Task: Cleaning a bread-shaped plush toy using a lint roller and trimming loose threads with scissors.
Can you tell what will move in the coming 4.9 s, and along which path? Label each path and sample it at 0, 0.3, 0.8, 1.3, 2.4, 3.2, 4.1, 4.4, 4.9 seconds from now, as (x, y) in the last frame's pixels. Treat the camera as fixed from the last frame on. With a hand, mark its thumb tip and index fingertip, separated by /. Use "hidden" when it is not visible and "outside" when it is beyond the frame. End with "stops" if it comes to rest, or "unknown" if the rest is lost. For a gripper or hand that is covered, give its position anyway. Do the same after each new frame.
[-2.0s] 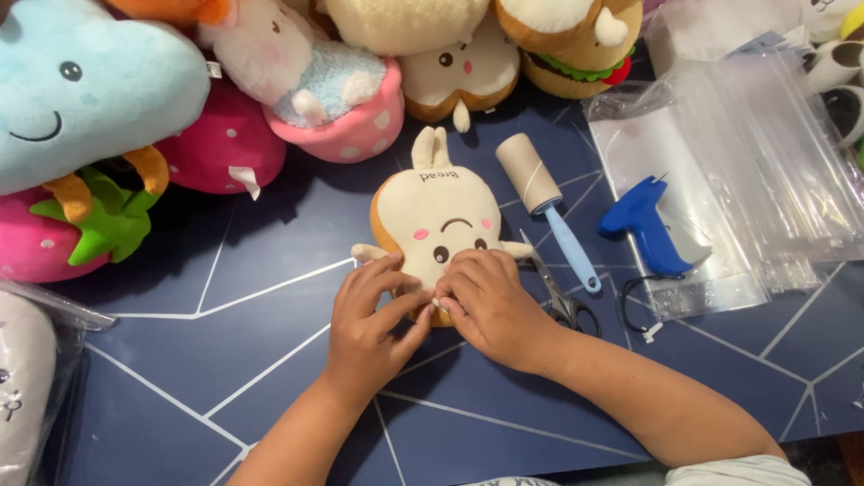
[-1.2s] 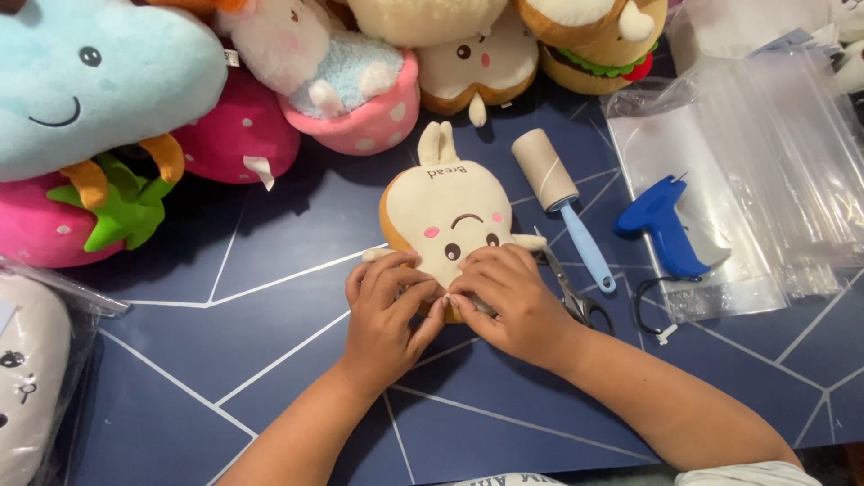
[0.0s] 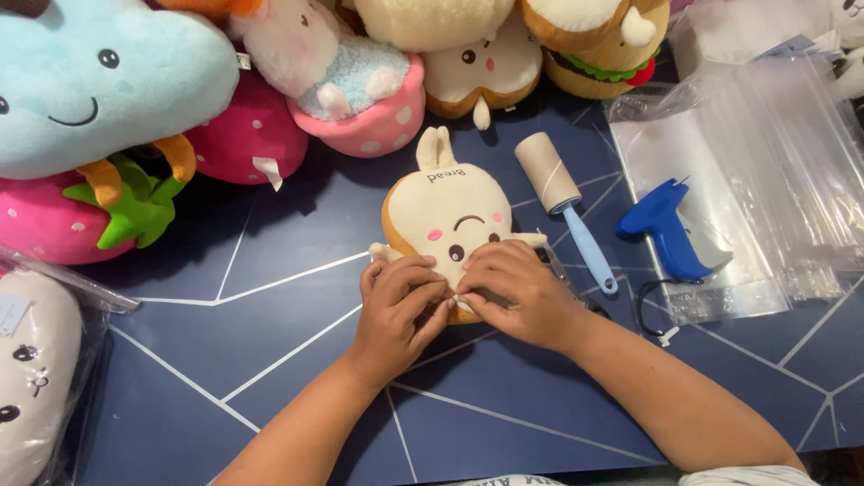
bread-shaped plush toy: (448, 238) (448, 236) (449, 235) (449, 235) (442, 230) (401, 275) (397, 298) (432, 340) (440, 353)
black-handled scissors: (564, 278) (564, 278) (564, 278) (564, 278) (564, 278) (564, 278) (560, 254) (500, 301) (504, 324)
left hand: (452, 299)/(448, 295) (452, 298)/(448, 294) (455, 299)/(450, 293) (462, 309)/(456, 298) (407, 280)/(405, 280) (315, 271)/(318, 260) (352, 306)/(349, 302) (391, 334)/(386, 328) (411, 358)/(411, 353)
right hand: (461, 293)/(457, 291) (458, 300)/(453, 292) (463, 296)/(454, 284) (470, 306)/(462, 291) (772, 297)/(787, 299) (662, 353)/(671, 345) (592, 292)/(595, 259) (537, 321)/(519, 278) (550, 333)/(521, 295)

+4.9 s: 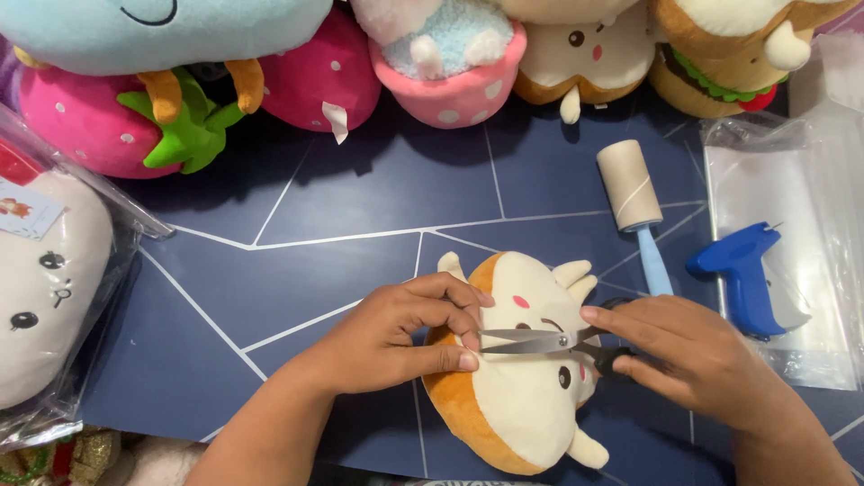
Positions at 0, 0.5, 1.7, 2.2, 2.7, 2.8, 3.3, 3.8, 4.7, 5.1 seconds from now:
bread-shaped plush toy: (509, 364) (510, 368) (512, 349) (505, 339) (521, 341) (540, 356) (540, 367) stops
black-handled scissors: (564, 342) (564, 353) (582, 322) (576, 323) (633, 297) (625, 300) (503, 289) (542, 275) (515, 297) (505, 298)
left hand: (476, 363)/(475, 357) (474, 367)/(474, 361) (467, 326)/(467, 321) (441, 304)/(446, 300) (468, 291)/(474, 301) (491, 310)/(496, 317) (502, 311)/(496, 308) (490, 345)/(484, 301) (500, 324)/(499, 318) (488, 333)/(489, 325)
right hand: (614, 362)/(592, 316) (616, 363)/(586, 328) (607, 358)/(585, 323) (590, 367)/(572, 324) (589, 344)/(608, 303) (575, 347)/(597, 308) (542, 325)/(530, 290) (523, 315)/(535, 278) (524, 329)/(528, 294) (518, 334)/(516, 295)

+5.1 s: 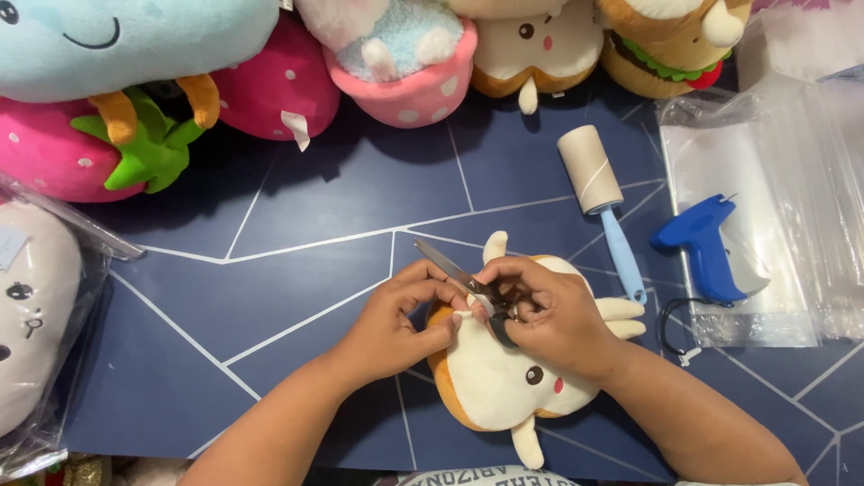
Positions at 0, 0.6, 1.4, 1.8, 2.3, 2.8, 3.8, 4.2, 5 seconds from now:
right hand: (489, 320)/(484, 283) (485, 310)/(486, 276) (479, 310)/(478, 277) (479, 311)/(478, 277) (477, 318)/(472, 270) (476, 318)/(465, 277) (477, 313)/(475, 273) (480, 306)/(479, 269) (481, 309)/(483, 273)

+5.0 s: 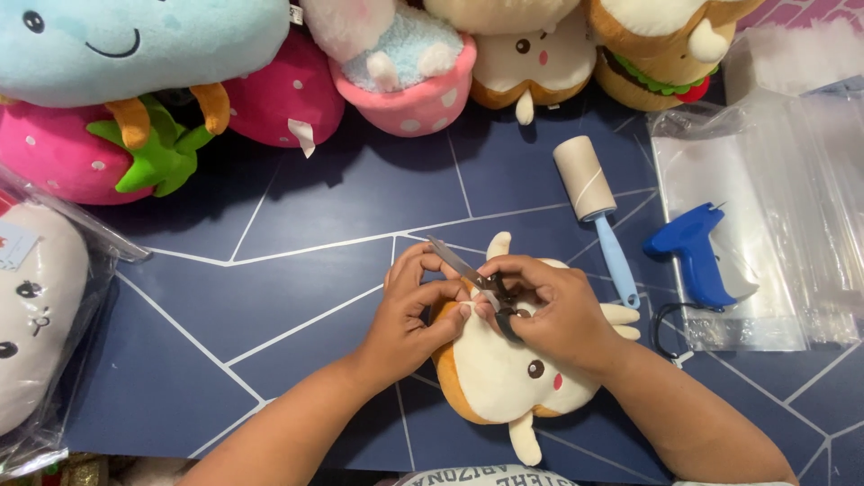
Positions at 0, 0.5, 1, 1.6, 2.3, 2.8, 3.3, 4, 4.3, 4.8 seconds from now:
black-handled scissors: (482, 282) (476, 294) (479, 300) (464, 306) (490, 303) (480, 296) (488, 294) (470, 283) (466, 286) (490, 267)
left hand: (467, 310)/(465, 305) (468, 327)/(462, 315) (465, 315)/(458, 310) (455, 330)/(454, 316) (461, 309)/(462, 309) (462, 306)/(464, 307) (464, 300)/(461, 299) (479, 318)/(473, 309) (470, 336)/(469, 316) (476, 313)/(472, 310)
right hand: (479, 309)/(481, 275) (472, 318)/(474, 284) (474, 315)/(480, 283) (472, 326)/(467, 291) (482, 313)/(484, 278) (484, 312)/(483, 280) (481, 308)/(480, 268) (497, 323)/(482, 280) (487, 328)/(479, 284) (497, 306)/(493, 267)

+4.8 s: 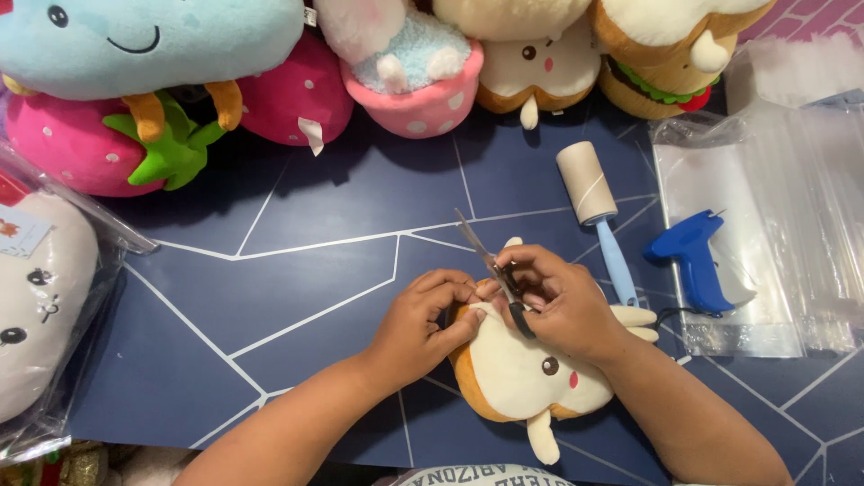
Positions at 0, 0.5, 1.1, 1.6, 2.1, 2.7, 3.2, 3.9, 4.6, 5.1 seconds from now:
bread-shaped plush toy: (527, 348) (526, 347) (525, 346) (527, 342) (527, 342) (522, 345) (522, 342) (487, 317) stops
black-handled scissors: (494, 267) (480, 304) (483, 283) (495, 261) (494, 261) (474, 275) (485, 274) (540, 290) (524, 301) (524, 301)
left hand: (479, 312)/(475, 309) (478, 313)/(477, 305) (475, 310)/(471, 304) (477, 308)/(479, 300) (481, 314)/(484, 292) (472, 310)/(470, 298) (472, 303)/(470, 298) (431, 279)/(429, 272) stops
right hand: (500, 306)/(497, 267) (483, 317)/(482, 283) (494, 311)/(489, 275) (494, 299)/(490, 254) (493, 300)/(491, 257) (491, 308)/(482, 268) (487, 299)/(486, 265) (598, 317)/(564, 285) (586, 331)/(553, 296) (588, 333)/(557, 298)

